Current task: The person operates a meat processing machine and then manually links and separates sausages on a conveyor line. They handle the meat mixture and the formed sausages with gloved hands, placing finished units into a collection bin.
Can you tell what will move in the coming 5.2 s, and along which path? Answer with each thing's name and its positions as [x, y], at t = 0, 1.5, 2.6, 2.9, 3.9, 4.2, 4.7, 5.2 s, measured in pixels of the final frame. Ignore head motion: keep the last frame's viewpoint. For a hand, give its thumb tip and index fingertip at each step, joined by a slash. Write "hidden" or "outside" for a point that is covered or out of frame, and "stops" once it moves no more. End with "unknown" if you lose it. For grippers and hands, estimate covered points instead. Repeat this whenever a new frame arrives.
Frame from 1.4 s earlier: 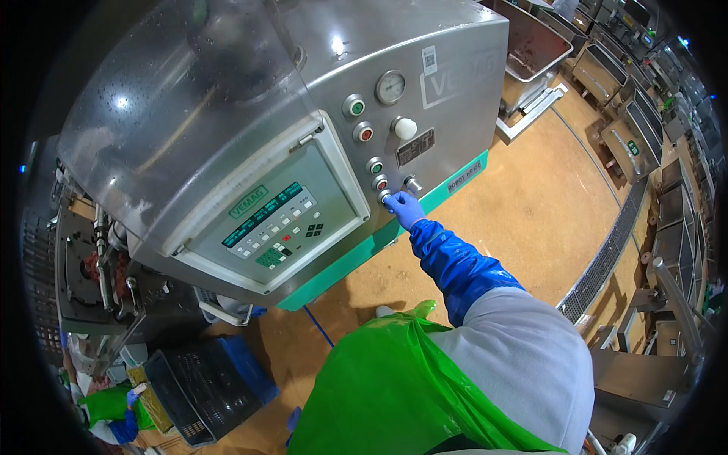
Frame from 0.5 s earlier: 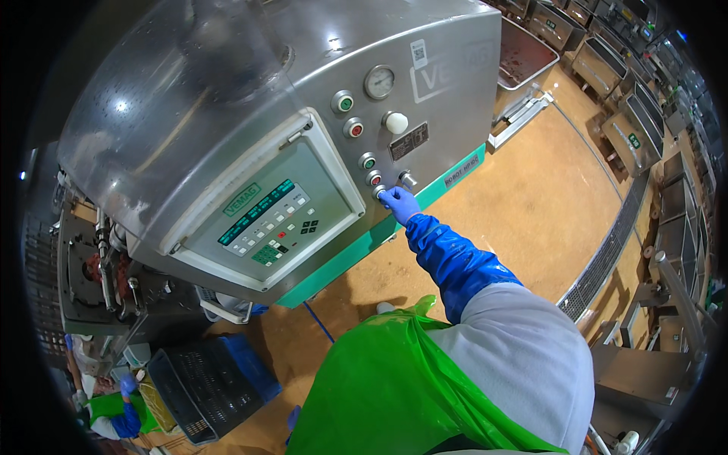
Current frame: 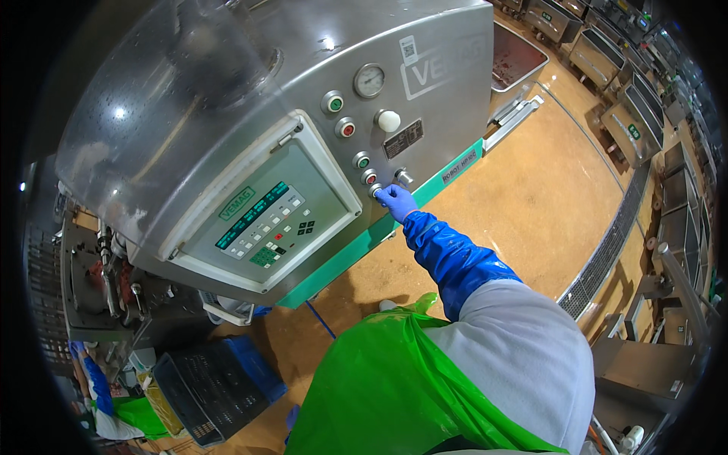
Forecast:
left hand: [296, 405]/[301, 412] [377, 242]/[371, 235] [345, 216]/[356, 215] [387, 255]/[387, 263] [512, 134]/[510, 142] [511, 86]/[512, 90] [522, 87]/[520, 91] [579, 107]/[577, 112]
right hand: [375, 193]/[382, 200] [561, 263]/[559, 270] [559, 193]/[559, 198] [557, 178]/[555, 182] [579, 108]/[577, 110] [570, 98]/[568, 99] [536, 61]/[527, 56] [534, 67]/[529, 67]

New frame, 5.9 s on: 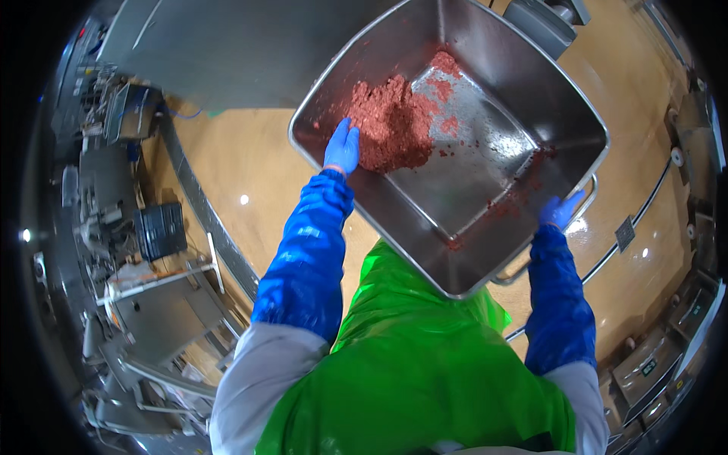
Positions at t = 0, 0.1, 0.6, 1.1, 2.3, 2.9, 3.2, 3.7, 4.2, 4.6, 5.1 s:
pile of ground meat: [390, 125] [390, 125] [403, 134] [398, 128] [427, 139] [425, 146] [427, 137] [436, 120] [451, 124] stops
left hand: [354, 130]/[347, 121] [355, 111]/[345, 105] [394, 109]/[387, 115] [421, 143]/[415, 131] [411, 151]/[409, 153] [389, 150]/[395, 153] [378, 128]/[367, 122] [422, 90]/[415, 92] [463, 89]/[459, 82] [494, 181]/[492, 185] [531, 221]/[534, 217]
right hand: [558, 197]/[581, 190] [562, 202]/[585, 195] [570, 216]/[592, 209] [571, 217]/[593, 209] [572, 219]/[594, 213] [574, 219]/[596, 215] [570, 220]/[592, 215] [566, 231]/[589, 224] [570, 227]/[594, 216] [566, 224]/[589, 214] [566, 214]/[589, 204]

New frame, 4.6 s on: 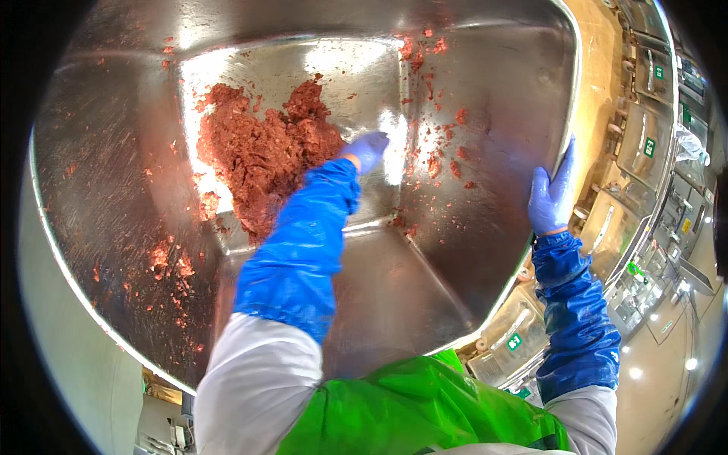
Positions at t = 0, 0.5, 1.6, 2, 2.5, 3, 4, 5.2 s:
left hand: [388, 139]/[387, 137] [481, 168]/[478, 153] [328, 84]/[323, 75] [393, 60]/[385, 51] [528, 58]/[525, 56] [249, 424]/[216, 426] [262, 424]/[257, 418] [201, 429]/[199, 427]
right hand: [544, 172]/[573, 139] [540, 161]/[567, 127] [538, 175]/[565, 139] [540, 173]/[567, 136] [540, 168]/[566, 134] [524, 128]/[561, 97] [226, 411]/[213, 404] unknown

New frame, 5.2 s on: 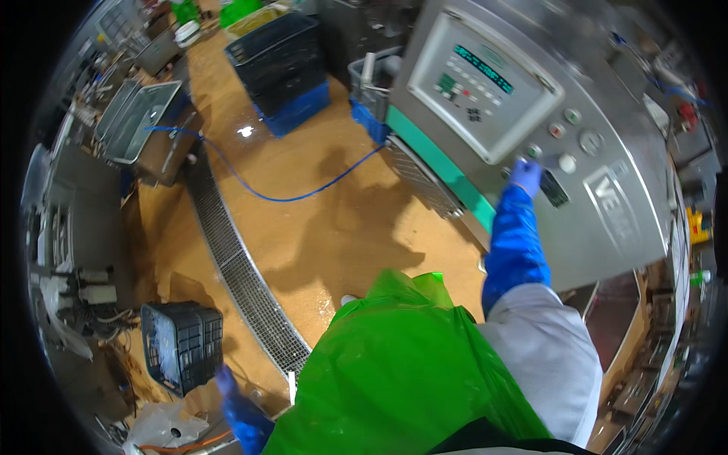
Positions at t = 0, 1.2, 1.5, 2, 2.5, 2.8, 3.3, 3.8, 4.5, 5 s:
left hand: [225, 366]/[221, 361] [192, 249]/[192, 255] [160, 133]/[161, 135] [159, 116]/[162, 119] [184, 127]/[185, 132] [181, 130]/[181, 136] [149, 125]/[149, 130] [140, 79]/[139, 83] [204, 2]/[207, 2] outside
right hand: [520, 159]/[524, 165] [275, 95]/[279, 93] [298, 54]/[301, 55] [216, 31]/[216, 30] [192, 50]/[193, 51] [195, 43]/[197, 45] [196, 26]/[198, 27] [222, 12]/[224, 13] outside outside

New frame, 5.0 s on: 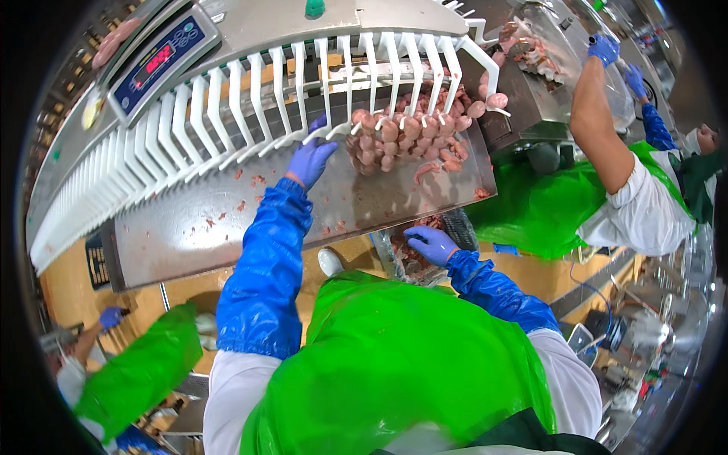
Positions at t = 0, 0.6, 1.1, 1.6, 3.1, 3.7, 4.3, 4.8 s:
long looped chain of sausages: [407, 136] [384, 141] [392, 139] [374, 148] stops
short string of sausage links: [444, 162] [444, 162] [444, 162] [427, 171] [188, 205] [193, 206] [180, 206] [182, 241]
left hand: [334, 147]/[330, 130] [315, 185]/[316, 187] [297, 197]/[299, 195] [234, 245]/[233, 238] [140, 231]/[147, 230] [239, 280]/[236, 267] [260, 254]/[263, 246] [123, 261]/[126, 265]
right hand: [412, 243]/[408, 234] [427, 247]/[427, 239] [356, 177]/[359, 164] [431, 145]/[434, 142] [376, 191]/[379, 174] [362, 149]/[365, 138] [268, 243]/[260, 229] [317, 210]/[319, 205]

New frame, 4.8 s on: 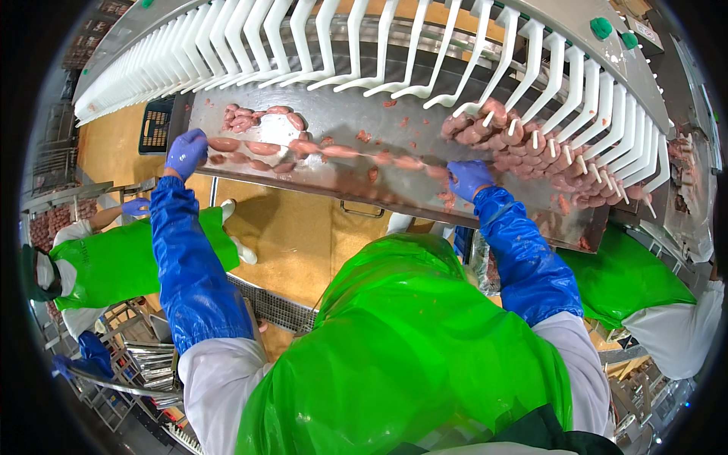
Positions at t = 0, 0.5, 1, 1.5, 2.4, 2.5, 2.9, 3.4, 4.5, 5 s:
long looped chain of sausages: [529, 154] [529, 154] [529, 154] [529, 154] [529, 154] [529, 154] [529, 154] [529, 154] [538, 157] [572, 174]
short string of sausage links: [298, 146] [289, 141] [327, 151] [353, 148] [386, 151] stops
left hand: [203, 140]/[205, 145] [405, 196]/[406, 182] [232, 141]/[229, 148] [417, 176]/[413, 142] [385, 170]/[382, 152] [385, 177]/[382, 160] [391, 211]/[389, 201] [381, 206]/[382, 198] [581, 233]/[574, 235] [597, 222]/[594, 231]
right hand: [451, 179]/[454, 174] [410, 192]/[409, 187] [481, 188]/[484, 182] [432, 172]/[430, 161] [672, 215]/[679, 208] [678, 178]/[690, 172] [661, 149]/[668, 142] [617, 239]/[612, 238] [577, 229]/[575, 229] [580, 217]/[582, 217]

